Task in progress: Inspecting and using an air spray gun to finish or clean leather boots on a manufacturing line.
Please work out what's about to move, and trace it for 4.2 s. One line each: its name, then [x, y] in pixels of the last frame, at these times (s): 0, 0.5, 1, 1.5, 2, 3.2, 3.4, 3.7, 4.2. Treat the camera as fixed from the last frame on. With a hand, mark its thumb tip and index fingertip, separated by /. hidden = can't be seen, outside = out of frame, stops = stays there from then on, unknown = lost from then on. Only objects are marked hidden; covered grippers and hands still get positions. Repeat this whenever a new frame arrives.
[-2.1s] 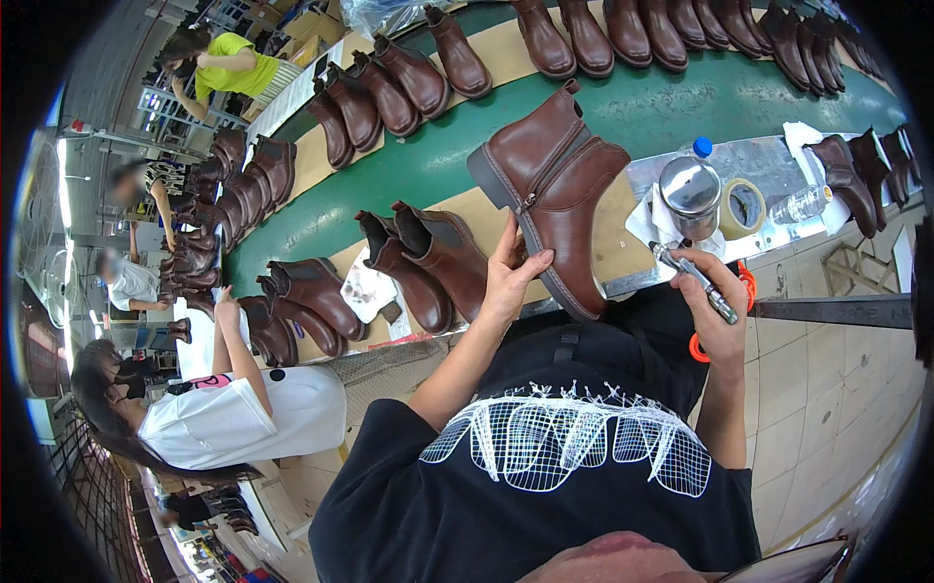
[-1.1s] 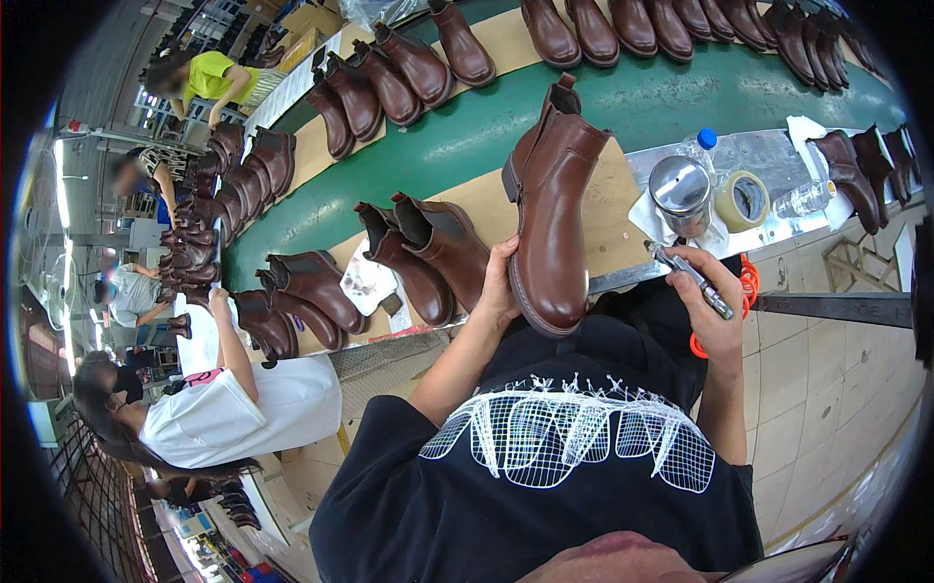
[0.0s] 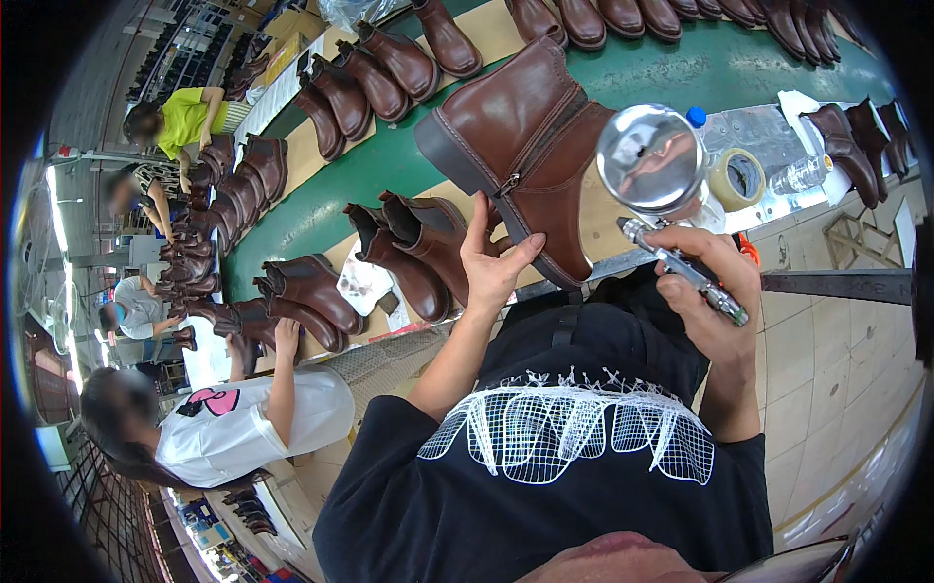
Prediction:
brown leather ankle boot: [522, 153] [509, 158] [500, 197] [527, 193] [527, 226] [511, 246] [508, 249] [500, 248] [490, 250]
metal air spray gun with cup: [657, 211] [619, 208] [642, 212] [669, 199] [705, 186] [650, 223] [640, 237] stops
left hand: [541, 238]/[482, 187] [546, 233]/[486, 184] [535, 237]/[485, 185] [525, 246]/[504, 198] [500, 238]/[525, 210] [512, 225]/[551, 216] [505, 225]/[551, 220] [495, 226]/[551, 224] [490, 228]/[553, 227]
right hand: [657, 285]/[660, 244] [616, 289]/[626, 246] [636, 281]/[647, 247] [668, 262]/[666, 234] [692, 251]/[691, 215] [643, 292]/[651, 254] [634, 305]/[644, 267] [633, 309]/[641, 274] [639, 301]/[643, 272]

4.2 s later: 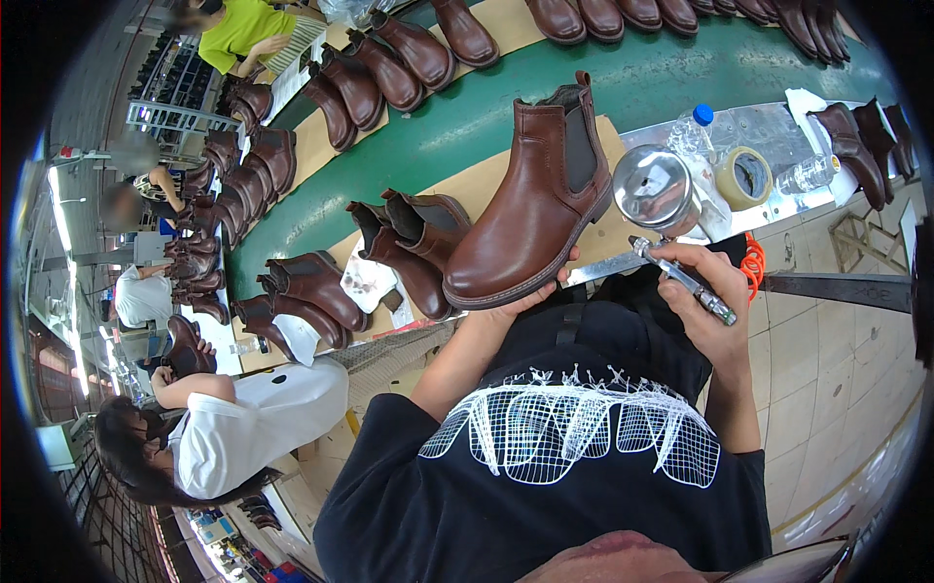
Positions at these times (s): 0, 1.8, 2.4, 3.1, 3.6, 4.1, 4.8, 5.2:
brown leather ankle boot: [533, 204] outside outside stops
brown leather ankle boot: [466, 32] [466, 32] [464, 16] outside [529, 50] [558, 108] [547, 113] [537, 107]
metal air spray gun with cup: [661, 230] [639, 160] [629, 162] [684, 170] [749, 147] [745, 44] [659, 113] [650, 128]
left hand: [503, 219]/[567, 219] [528, 58]/[539, 66] [472, 41]/[494, 56] [423, 39]/[475, 15] [532, 130]/[546, 102] [591, 219]/[561, 176] [595, 219]/[564, 170] [584, 210]/[557, 157]
right hand: [658, 289]/[661, 259] [650, 197]/[637, 180] [638, 196]/[627, 180] [684, 218]/[672, 202] [745, 207]/[733, 178] [747, 119]/[736, 83] [655, 189]/[663, 149] [651, 206]/[655, 173]

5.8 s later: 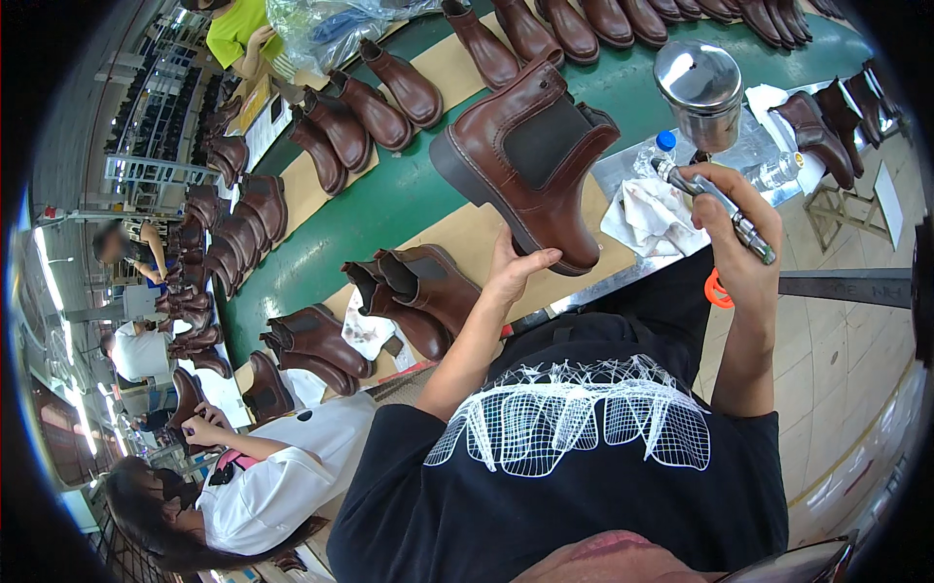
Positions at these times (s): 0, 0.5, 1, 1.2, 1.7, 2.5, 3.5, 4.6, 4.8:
brown leather ankle boot: [528, 165] [509, 206] [513, 218] [516, 218] [515, 208] [513, 212] [515, 220] [530, 184] [540, 186]
metal air spray gun with cup: [700, 146] [692, 149] [662, 151] [663, 155] [637, 208] [654, 216] [654, 203] [692, 153] [682, 155]
left hand: [556, 255]/[534, 210] [463, 225]/[521, 209] [474, 243]/[521, 239] [481, 245]/[528, 241] [488, 240]/[532, 235] [491, 237]/[540, 239] [462, 237]/[525, 220] [517, 239]/[531, 224] [521, 236]/[540, 226]
right hand: [692, 202]/[688, 181] [690, 216]/[684, 189] [664, 210]/[662, 186] [665, 214]/[663, 186] [646, 265]/[646, 239] [654, 276]/[658, 246] [652, 259]/[653, 233] [679, 209]/[676, 188] [671, 207]/[672, 186]

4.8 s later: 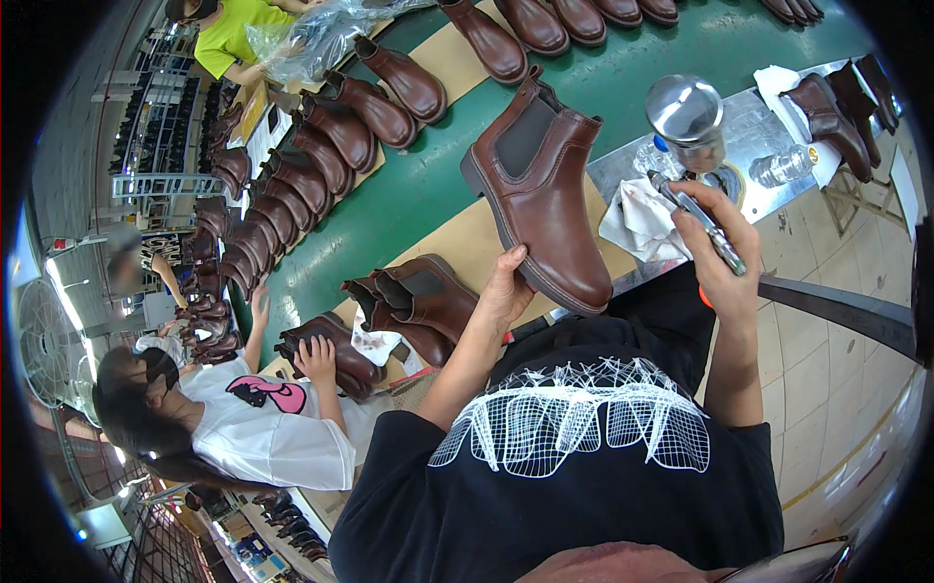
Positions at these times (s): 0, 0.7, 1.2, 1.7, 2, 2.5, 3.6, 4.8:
brown leather ankle boot: [540, 189] [562, 254] [559, 257] [558, 256] [557, 258] [558, 258] [557, 275] [556, 276]
metal air spray gun with cup: [687, 163] [755, 179] [727, 175] [723, 183] stops
stained white cloth: [644, 222] [644, 222] [644, 222] [644, 222] [644, 222] [629, 219] [663, 226] [663, 226]
left hand: [520, 245]/[543, 229] [533, 292]/[559, 284] [527, 304]/[549, 294] [529, 306]/[551, 292] [529, 306]/[552, 293] [534, 308]/[556, 296] [556, 219]/[551, 199] [526, 188]/[555, 200]
right hand: [676, 219]/[678, 194] [741, 205]/[740, 191] [726, 204]/[726, 189] [724, 219]/[745, 215] [704, 251]/[720, 245] [639, 200]/[651, 194] [623, 215]/[625, 199] [649, 195]/[655, 183]

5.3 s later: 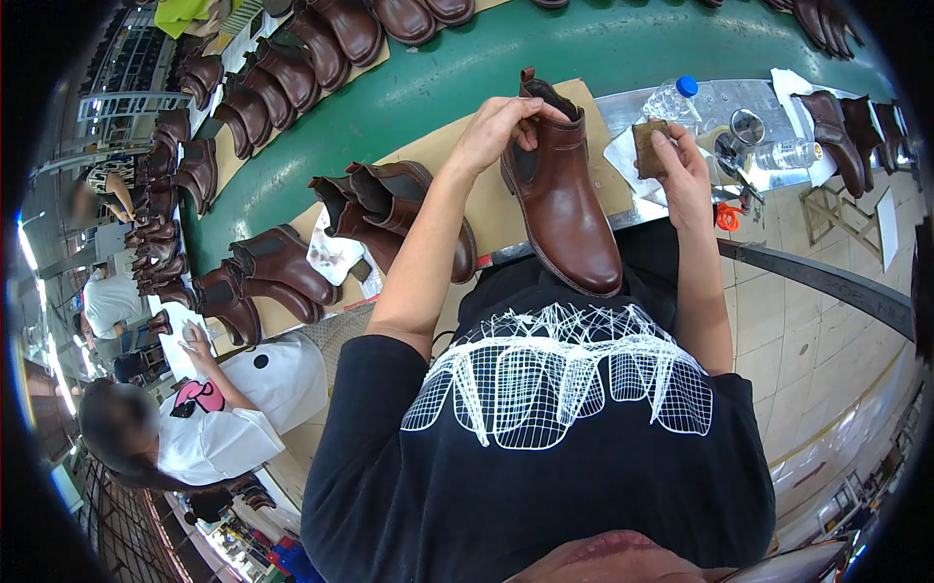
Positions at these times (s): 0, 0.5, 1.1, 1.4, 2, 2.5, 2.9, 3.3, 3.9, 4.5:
brown leather ankle boot: [562, 198] [562, 198] [565, 203] [568, 206] [572, 206] [577, 206] stops
small brown rubbing pad: [651, 149] [618, 186] [626, 156] [603, 150] [614, 150] [628, 151] [624, 154] [624, 151] [640, 152] [626, 149]
left hand: [535, 104]/[561, 120] [562, 117]/[565, 123] [591, 116]/[583, 126] [604, 120]/[590, 125] [613, 122]/[599, 127] [618, 123]/[602, 128] [622, 125]/[605, 130] stops
right hand: [657, 138]/[653, 128] [620, 175]/[611, 164] [616, 159]/[621, 141] [598, 156]/[594, 136] [612, 157]/[607, 139] [623, 160]/[618, 141] stops

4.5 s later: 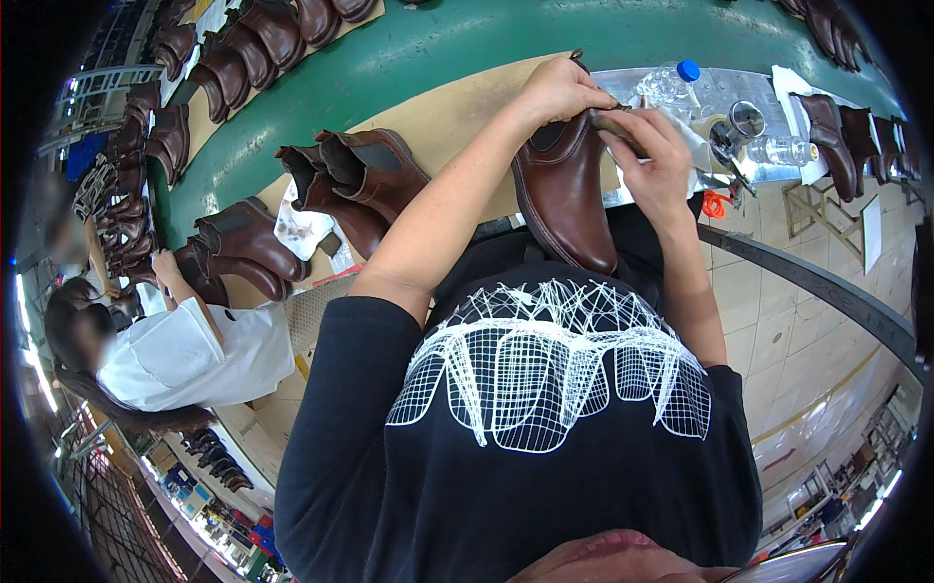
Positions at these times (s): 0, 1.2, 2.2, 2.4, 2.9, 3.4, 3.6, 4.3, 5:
brown leather ankle boot: [563, 184] [559, 186] [560, 185] [561, 189] [564, 184] [557, 165] [558, 166] [557, 161] [519, 72]
metal air spray gun with cup: [738, 140] [738, 140] [738, 140] [738, 140] [738, 140] [738, 140] [738, 140] [746, 134] [847, 141]
small brown rubbing pad: [616, 128] [591, 137] [590, 136] [606, 144] [645, 145] [616, 105] stops
left hand: [612, 103]/[600, 106] [600, 104]/[591, 104] [597, 108]/[591, 106] [598, 108]/[591, 106] [606, 100]/[608, 99] [482, 127]/[496, 139] [501, 170]/[522, 190] [534, 188]/[549, 183] [484, 104]/[513, 91]
right hand: [613, 137]/[612, 115] [603, 150]/[596, 131] [603, 151]/[594, 132] [611, 153]/[606, 135] [636, 147]/[651, 132] [702, 199]/[700, 195] [720, 200]/[735, 197] [738, 177]/[742, 173] [779, 171]/[767, 146]

